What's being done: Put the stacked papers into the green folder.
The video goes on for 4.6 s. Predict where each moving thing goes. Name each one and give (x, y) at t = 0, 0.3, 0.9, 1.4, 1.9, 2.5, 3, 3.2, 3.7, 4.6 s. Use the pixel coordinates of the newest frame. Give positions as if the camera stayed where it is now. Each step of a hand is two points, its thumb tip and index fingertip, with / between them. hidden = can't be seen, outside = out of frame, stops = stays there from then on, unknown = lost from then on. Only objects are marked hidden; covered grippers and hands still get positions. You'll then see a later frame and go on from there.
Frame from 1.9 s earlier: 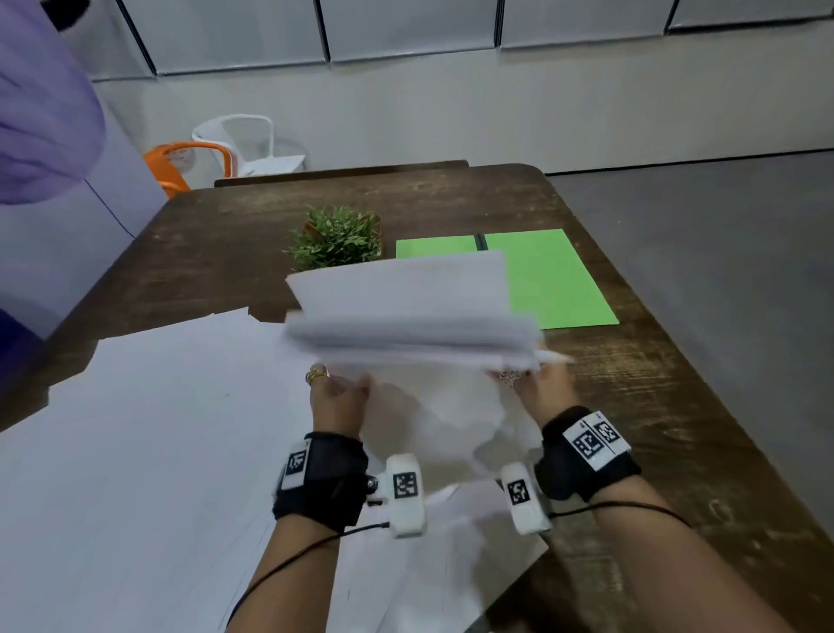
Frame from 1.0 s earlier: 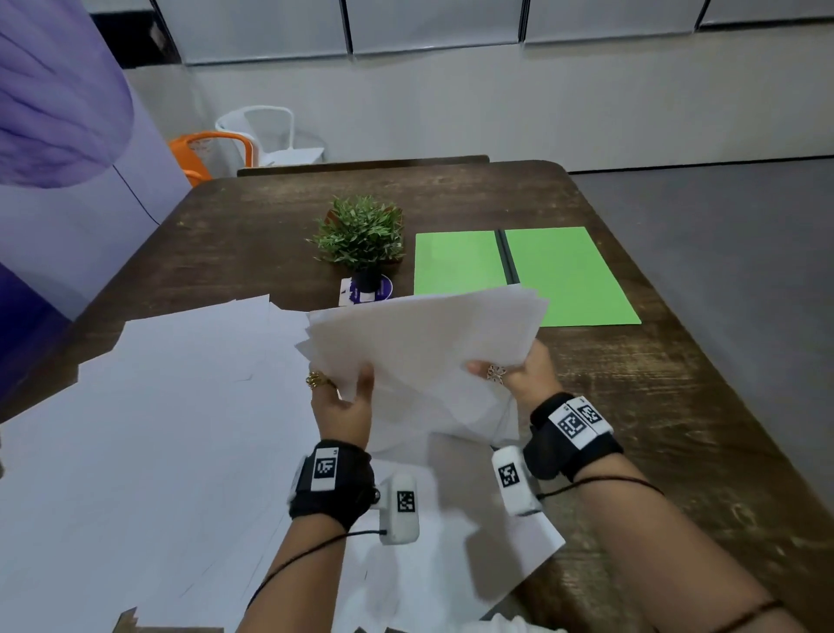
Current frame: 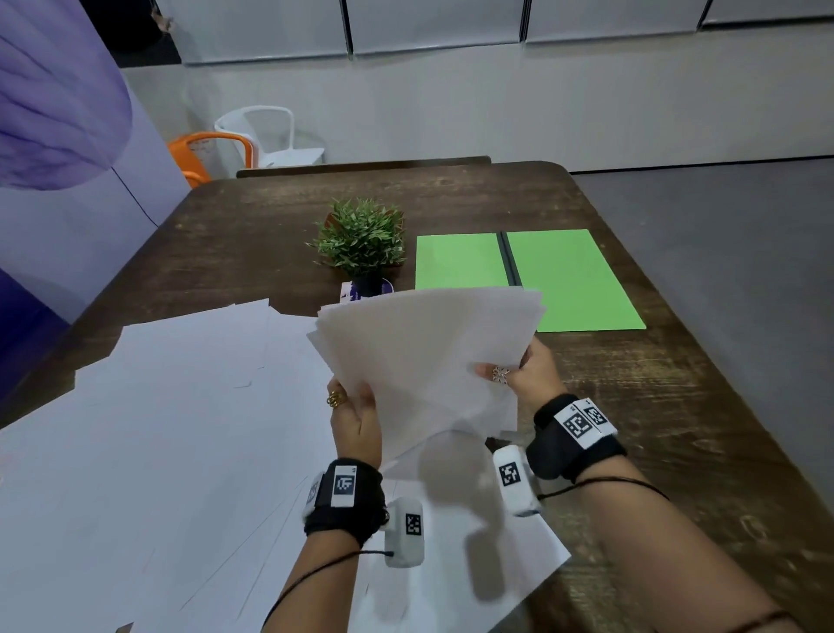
stack of white papers: (430, 363) (436, 386) (437, 362) (439, 361) (423, 367) (428, 362) (422, 342) (418, 328) (423, 352) (546, 379)
left hand: (360, 382)/(355, 368) (381, 376)/(350, 360) (368, 330)/(350, 321) (339, 288)/(348, 297) (358, 350)/(338, 336) (373, 382)/(350, 365) (357, 362)/(337, 358) (359, 362)/(342, 359) (380, 392)/(349, 377) (495, 412)/(476, 364)
right hand: (470, 370)/(487, 340) (479, 377)/(486, 366) (465, 377)/(479, 354) (465, 372)/(484, 342) (471, 349)/(482, 323) (470, 372)/(490, 327) (465, 347)/(479, 322) (465, 340)/(481, 315) (469, 387)/(480, 351) (623, 417)/(623, 395)

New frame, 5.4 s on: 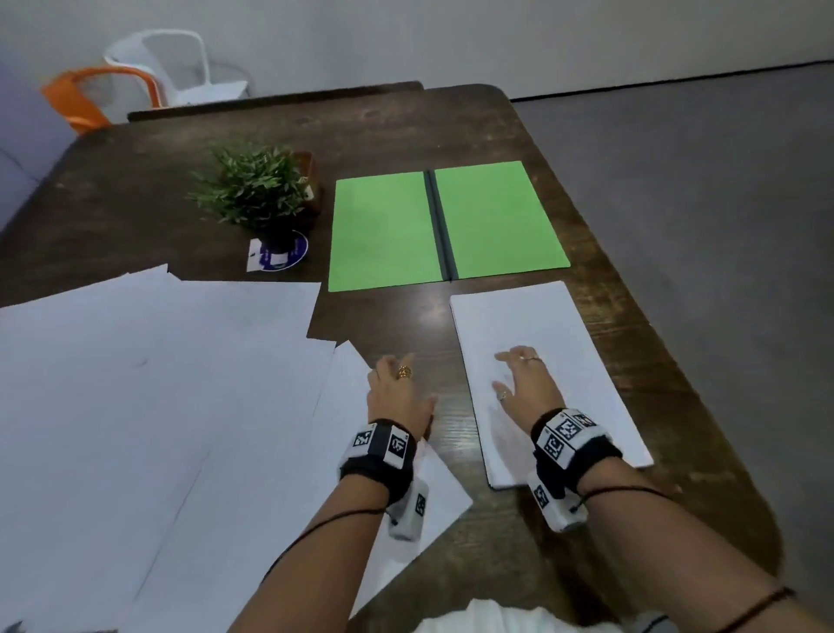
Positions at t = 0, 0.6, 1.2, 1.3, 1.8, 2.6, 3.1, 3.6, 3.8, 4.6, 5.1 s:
bunch of white paper sheets: hidden hidden hidden hidden hidden (303, 456) (296, 465) (294, 470) (279, 465) (264, 417) (216, 376)
left hand: (435, 391)/(409, 352) (275, 521)/(243, 448) (247, 570)/(232, 447) (247, 572)/(234, 449) (249, 570)/(235, 448) (247, 524)/(274, 479) (248, 500)/(262, 479) (240, 491)/(255, 474) (242, 501)/(255, 479) (252, 490)/(262, 449) (204, 371)/(160, 315)
right hand: (499, 380)/(497, 355) (337, 447)/(385, 401) (363, 447)/(404, 442) (359, 450)/(395, 451) (342, 463)/(391, 449) (342, 473)/(361, 463) (325, 476)/(351, 432) (328, 475)/(352, 458) (334, 468)/(340, 459) (328, 432)/(332, 413) (284, 327)/(272, 309)

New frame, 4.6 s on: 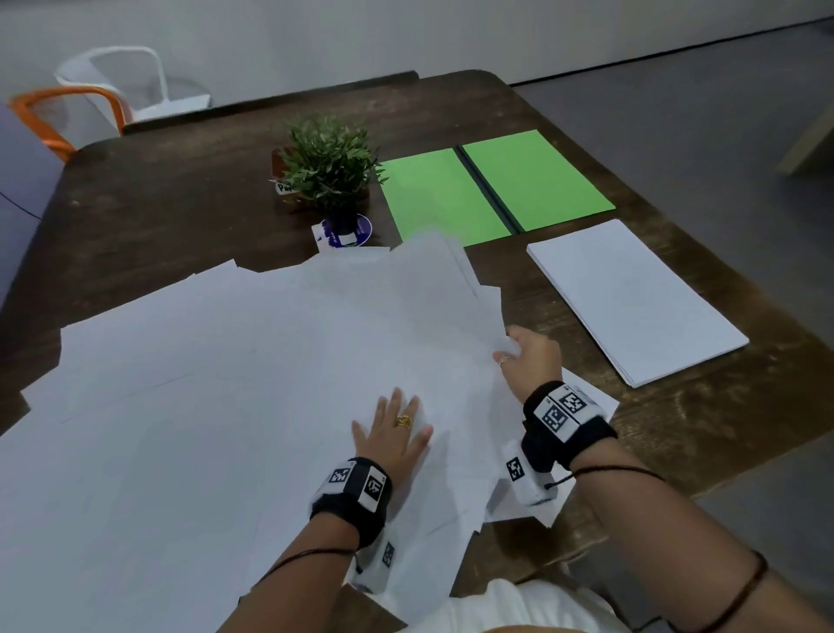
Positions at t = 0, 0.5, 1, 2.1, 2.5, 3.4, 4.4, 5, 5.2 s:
bunch of white paper sheets: (424, 359) (433, 301) (464, 215) (442, 223) (431, 241) (440, 284) (622, 297) (634, 296) (634, 296)
left hand: (428, 427)/(415, 396) (404, 304)/(330, 269) (347, 213)/(298, 169) (387, 261)/(369, 229) (380, 275)/(349, 238) (382, 307)/(360, 296) (609, 310)/(584, 305) (509, 370)/(463, 332) (439, 403)/(375, 368)
right hand: (501, 353)/(495, 338) (525, 228)/(521, 209) (597, 136)/(613, 128) (519, 243)/(523, 213) (511, 231)/(519, 195) (505, 305)/(507, 271) (719, 286)/(701, 272) (582, 329)/(566, 327) (522, 363)/(520, 327)

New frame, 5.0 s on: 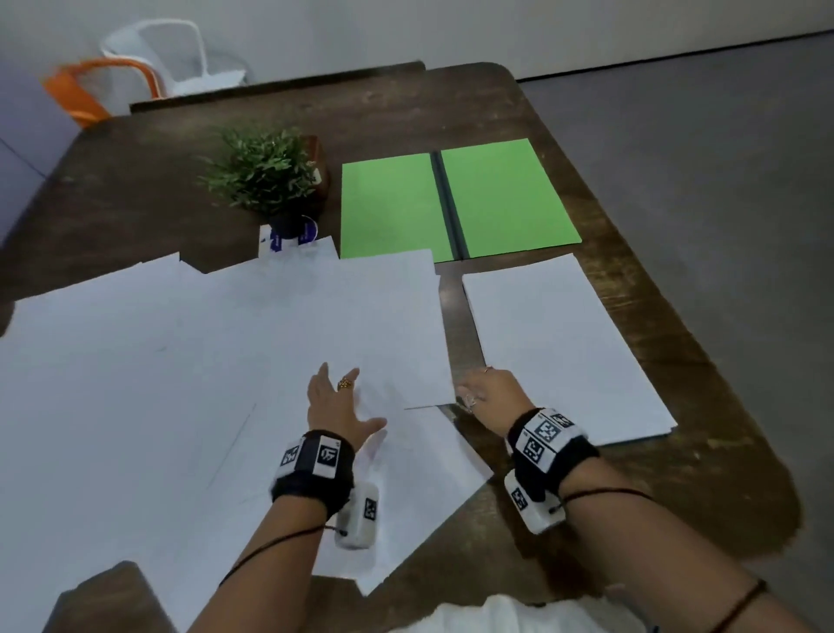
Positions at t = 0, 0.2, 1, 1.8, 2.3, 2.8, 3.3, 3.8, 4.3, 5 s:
bunch of white paper sheets: hidden hidden hidden (266, 399) (270, 393) (276, 391) (260, 403) (249, 340) (263, 278) (232, 273)
left hand: (384, 416)/(349, 367) (306, 438)/(252, 391) (244, 453)/(215, 416) (230, 463)/(212, 415) (267, 414)/(227, 393) (250, 432)/(249, 373) (311, 468)/(324, 448) (223, 393)/(165, 382) (219, 332)/(205, 317) (190, 285)/(178, 271)
right hand: (464, 388)/(454, 380) (401, 411)/(415, 369) (353, 392)/(399, 373) (355, 423)/(374, 407) (335, 426)/(353, 405) (332, 415)/(349, 405) (330, 388)/(354, 389) (342, 398)/(352, 375) (352, 361)/(365, 336) (321, 294)/(346, 254)

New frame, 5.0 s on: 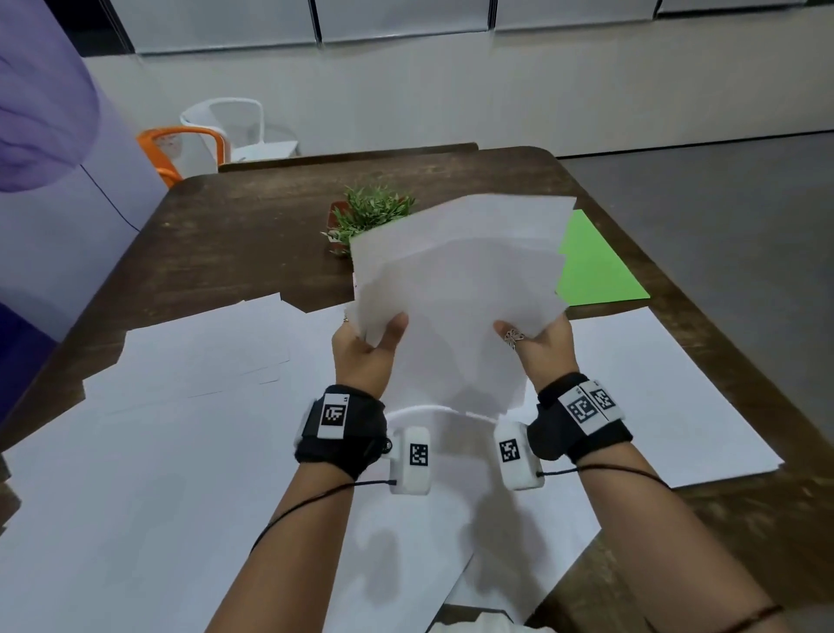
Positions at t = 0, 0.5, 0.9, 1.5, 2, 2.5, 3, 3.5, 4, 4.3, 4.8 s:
bunch of white paper sheets: (456, 303) (447, 331) (450, 323) (440, 324) (437, 332) (599, 358) (636, 399) (647, 396) stops
bunch of white paper sheets: hidden hidden hidden hidden hidden hidden hidden hidden hidden (400, 420) (426, 415)
left hand: (403, 313)/(385, 302) (394, 310)/(370, 300) (391, 309)/(387, 310) (365, 318)/(359, 316) (393, 387)/(371, 375) (561, 388)/(536, 357) (618, 422)/(571, 392) (459, 447)/(424, 402) (355, 538)/(301, 473) (352, 539)/(301, 477) (347, 535)/(327, 484)
right hand: (498, 326)/(518, 294) (494, 334)/(513, 294) (476, 322)/(489, 296) (477, 317)/(487, 294) (484, 392)/(493, 373) (690, 387)/(686, 347) (720, 416)/(722, 391) (539, 433)/(522, 420) (420, 475)/(468, 426) (400, 505)/(437, 437) (439, 498)/(465, 435)

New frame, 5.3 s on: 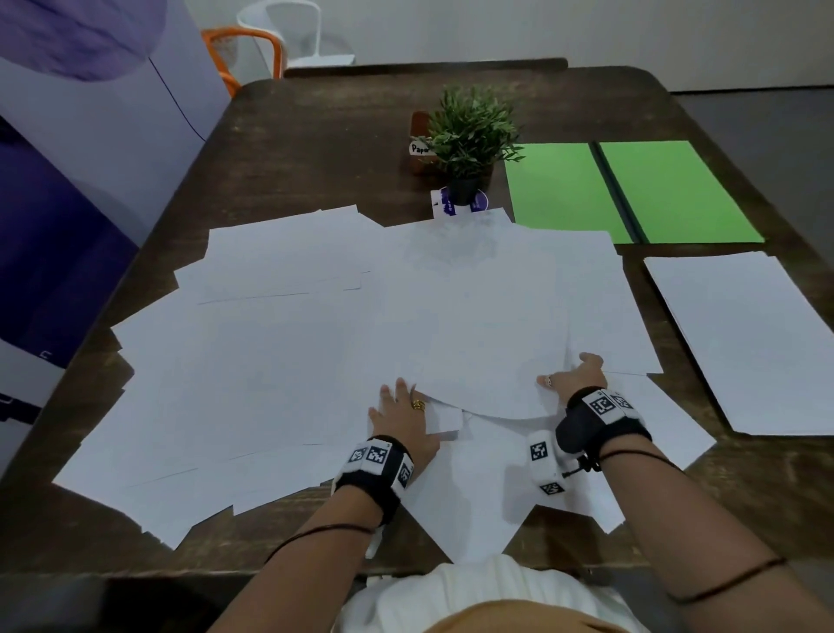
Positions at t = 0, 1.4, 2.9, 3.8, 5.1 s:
bunch of white paper sheets: (482, 333) (482, 367) (466, 327) (472, 332) (484, 216)
left hand: (430, 436)/(410, 388) (449, 482)/(461, 393) (352, 285)/(342, 262) (439, 341)/(427, 292) (381, 273)/(377, 265)
right hand: (542, 378)/(584, 360) (516, 382)/(541, 379) (512, 353)/(540, 351) (540, 334)/(541, 345) (556, 260)/(558, 257)

